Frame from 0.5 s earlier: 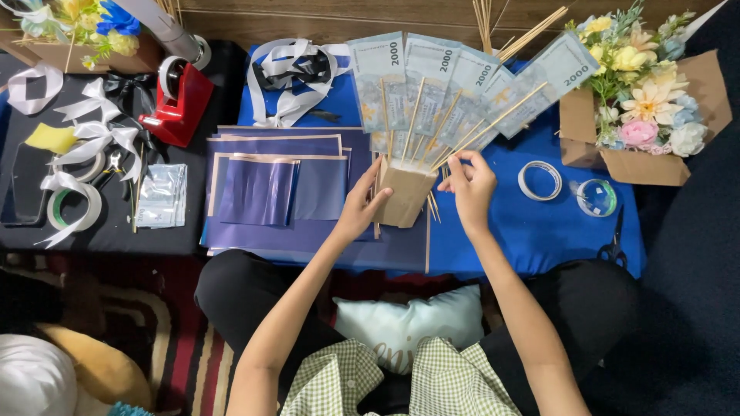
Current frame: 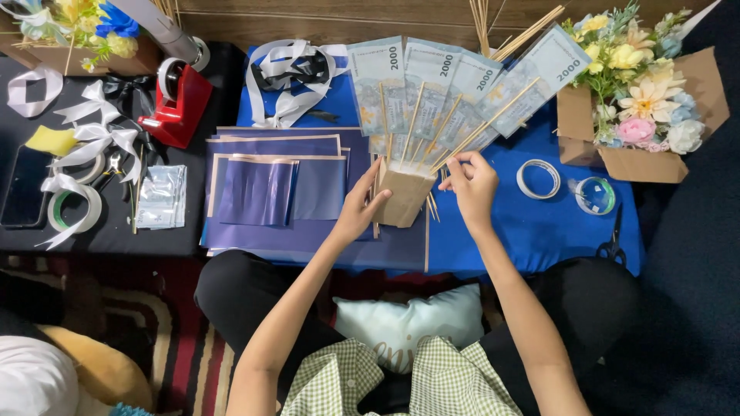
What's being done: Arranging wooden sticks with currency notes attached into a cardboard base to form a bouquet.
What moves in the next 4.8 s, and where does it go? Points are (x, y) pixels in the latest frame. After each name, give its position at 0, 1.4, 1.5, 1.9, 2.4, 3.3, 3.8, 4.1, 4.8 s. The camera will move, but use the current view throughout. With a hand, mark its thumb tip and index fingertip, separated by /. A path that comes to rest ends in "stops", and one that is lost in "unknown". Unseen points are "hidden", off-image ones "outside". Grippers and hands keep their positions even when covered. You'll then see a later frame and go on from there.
cardboard bouquet base with fanned banknotes: (404, 193) (401, 195) (401, 195) (400, 195) (399, 195) (392, 173) (414, 189) (412, 190) (386, 178)
wooden stick with 2000 banknote: (534, 84) (521, 101) (521, 102) (518, 106) (515, 103) (425, 6) (385, 20) (386, 14) (427, 26)
left hand: (389, 189)/(380, 154) (390, 190)/(380, 155) (390, 190)/(380, 156) (390, 189)/(380, 155) (388, 190)/(378, 156) (392, 197)/(397, 172) (394, 196)/(379, 158) (397, 198)/(386, 161) (404, 204)/(372, 165)
right hand: (449, 161)/(448, 162) (438, 170)/(435, 172) (437, 170)/(435, 173) (434, 172)/(432, 174) (435, 172)/(434, 172) (394, 198)/(406, 162) (433, 194)/(429, 158) (431, 194)/(426, 160) (410, 197)/(402, 173)

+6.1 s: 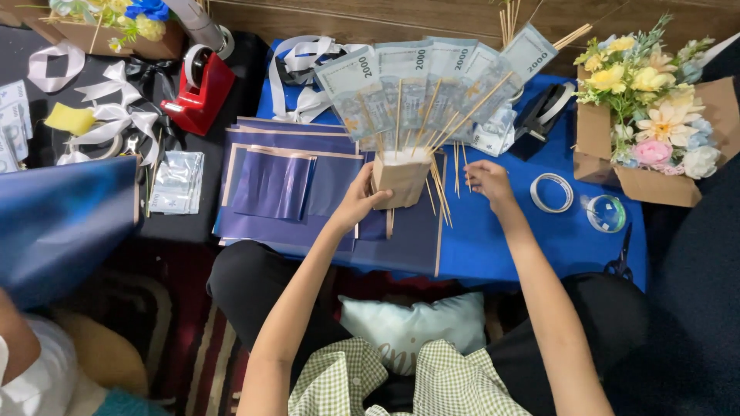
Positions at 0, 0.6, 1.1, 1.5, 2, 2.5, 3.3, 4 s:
cardboard bouquet base with fanned banknotes: (401, 179) (405, 183) (412, 187) (418, 189) (420, 192) stops
wooden stick with 2000 banknote: (509, 76) (502, 65) (531, 93) (545, 114) (545, 113) (545, 110) stops
wooden stick with 2000 banknote: (491, 134) (555, 123) (551, 112) (540, 88) (522, 80) (523, 76) (514, 78) (520, 85)
left hand: (394, 194)/(389, 162) (401, 196)/(395, 163) (406, 201)/(403, 166) (410, 204)/(407, 168) (411, 206)/(408, 169) (414, 207)/(409, 170) (416, 209)/(408, 171) (409, 204)/(406, 171)
right hand: (467, 168)/(466, 167) (506, 162)/(506, 160) (494, 151)/(501, 152) (462, 153)/(469, 151) (460, 155)/(466, 155) (462, 157)/(466, 158) (457, 158)/(461, 160) (454, 162)/(458, 167)

